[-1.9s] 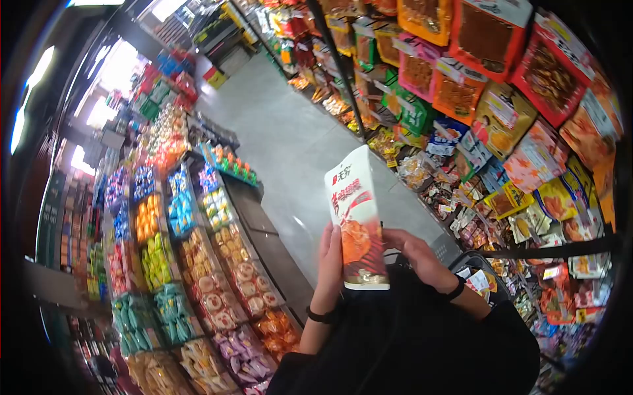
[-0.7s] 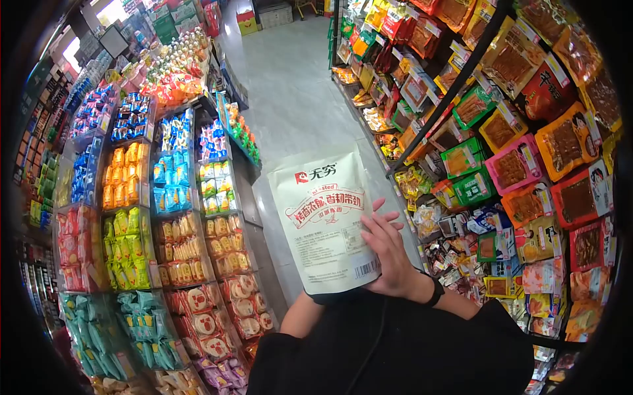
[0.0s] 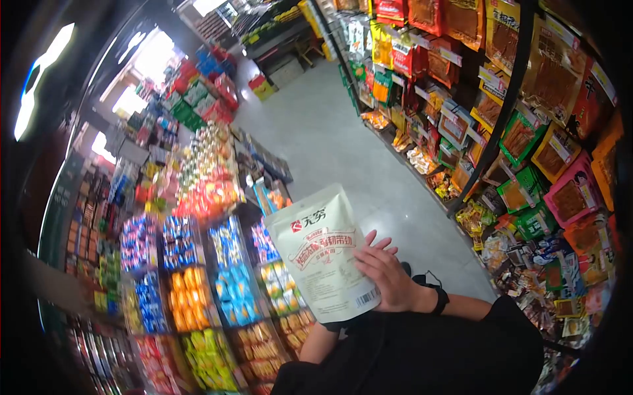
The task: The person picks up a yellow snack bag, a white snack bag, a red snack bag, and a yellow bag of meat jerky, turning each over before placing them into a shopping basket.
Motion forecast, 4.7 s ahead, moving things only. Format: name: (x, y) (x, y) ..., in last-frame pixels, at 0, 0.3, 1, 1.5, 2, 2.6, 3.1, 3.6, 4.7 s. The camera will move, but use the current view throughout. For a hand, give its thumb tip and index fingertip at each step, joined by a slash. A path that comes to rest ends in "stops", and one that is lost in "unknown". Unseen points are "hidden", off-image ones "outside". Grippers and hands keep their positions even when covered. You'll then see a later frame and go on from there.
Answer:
white roasted chicken wing snack bag: (322, 257) (328, 207) (361, 145) (434, 220) (497, 334) (509, 391) hidden hidden hidden
left hand: (344, 246)/(378, 231) (346, 196)/(382, 189) unknown
right hand: (364, 299)/(361, 264) (360, 251)/(362, 212) (349, 201)/(372, 168) (384, 256)/(425, 251) (443, 353)/(478, 364) outside outside unknown

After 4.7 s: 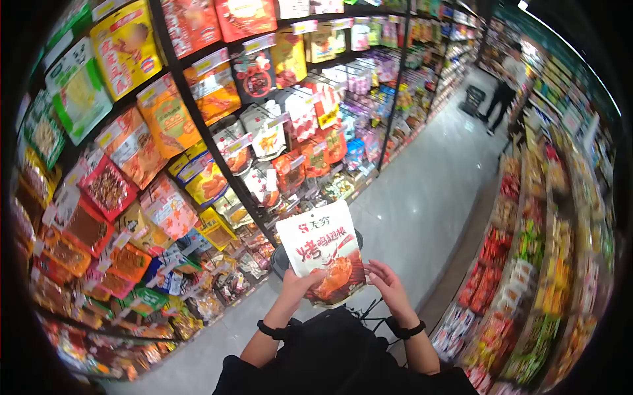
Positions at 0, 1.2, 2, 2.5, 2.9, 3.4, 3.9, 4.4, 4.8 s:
white roasted chicken wing snack bag: (322, 254) (295, 162) (254, 163) stops
left hand: (323, 274)/(319, 263) (335, 212)/(336, 211) (341, 241)/(340, 242) (327, 239)/(325, 242) (322, 243)/(320, 247) stops
right hand: (372, 275)/(370, 262) (298, 149)/(294, 153) (259, 147)/(255, 150) stops

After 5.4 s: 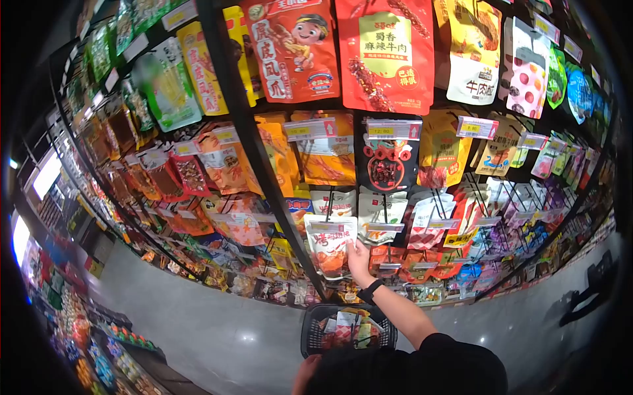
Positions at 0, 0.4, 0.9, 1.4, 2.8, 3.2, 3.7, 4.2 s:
white roasted chicken wing snack bag: (331, 246) (328, 250) (335, 250) (333, 248) (338, 217) stops
left hand: (320, 357)/(320, 357) (319, 365)/(320, 365) (319, 368)/(320, 369) (322, 375)/(324, 377) (340, 237)/(340, 234) (349, 303)/(352, 299) outside (372, 393)/(347, 394)
right hand: (349, 241)/(345, 240) (347, 244)/(343, 243) (354, 244)/(350, 248) (356, 242)/(353, 244) (351, 216)/(351, 215) (357, 288)/(357, 281) (402, 371)/(409, 371) (364, 334)/(365, 330)

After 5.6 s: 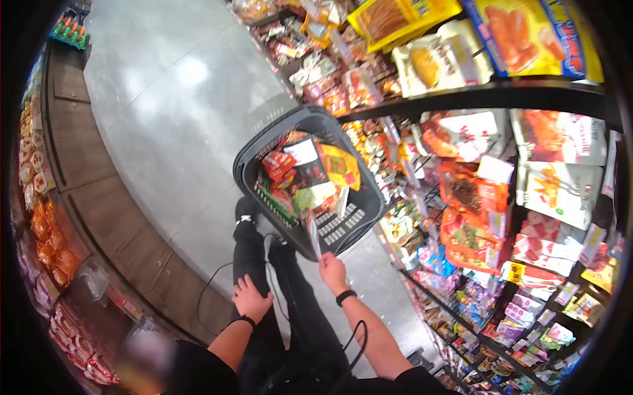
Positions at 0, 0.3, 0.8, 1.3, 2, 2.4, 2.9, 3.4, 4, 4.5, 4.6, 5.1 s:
white and red checkered pork jerky bag: (314, 237) (316, 261) (316, 311) hidden hidden hidden hidden outside outside outside outside (506, 368)
left hand: (269, 295)/(244, 276) (264, 300)/(239, 277) (208, 302)/(203, 289) unknown
right hand: (321, 258)/(323, 260) (337, 290)/(339, 292) (315, 324)/(321, 319) unknown

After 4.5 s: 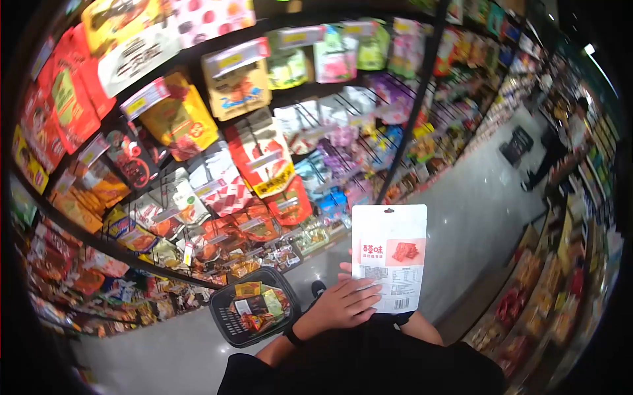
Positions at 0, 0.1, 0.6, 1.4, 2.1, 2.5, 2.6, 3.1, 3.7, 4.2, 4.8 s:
white and red checkered pork jerky bag: (389, 259) (372, 238) (312, 205) (267, 214) (230, 210) (226, 204) (226, 205) (224, 192) (224, 191) stops
left hand: (370, 308)/(378, 298) (356, 287)/(361, 274) (315, 235)/(300, 209) (257, 209)/(256, 206) (218, 213)/(219, 211) (213, 204)/(219, 204) (213, 204)/(219, 204) (210, 192)/(215, 193) (212, 198)/(211, 197) (283, 281)/(281, 283) (311, 362)/(322, 361)
right hand: (395, 249)/(353, 253) (374, 227)/(333, 238) (301, 181)/(281, 207) (269, 202)/(272, 199) (241, 199)/(242, 200) (236, 193)/(243, 197) (236, 194)/(245, 198) (246, 194)/(247, 189) (295, 240)/(292, 242) (368, 255)/(366, 252) (374, 309)/(375, 313)

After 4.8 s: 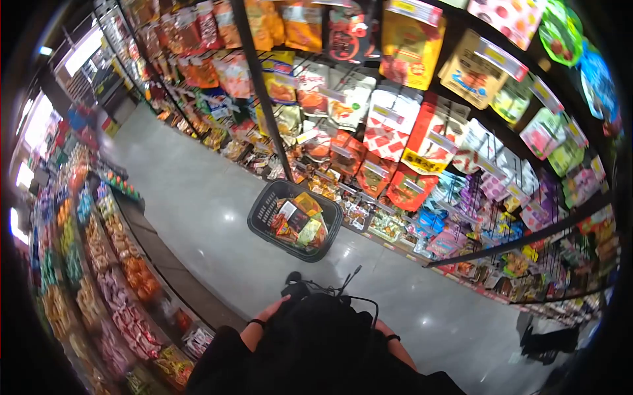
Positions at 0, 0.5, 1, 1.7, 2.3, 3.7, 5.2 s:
small red snack bag: hidden hidden (248, 204) (272, 216) (276, 215) (414, 332) hidden
left hand: (288, 296)/(293, 304) (251, 283)/(253, 283) (245, 270)/(240, 273) (265, 284)/(248, 281) (262, 279)/(245, 276) (369, 298)/(367, 297) (517, 394)/(514, 393)
right hand: (365, 318)/(362, 321) (324, 264)/(322, 266) (271, 236)/(273, 240) (277, 224)/(282, 229) (286, 231)/(288, 236) (416, 329)/(409, 326) unknown

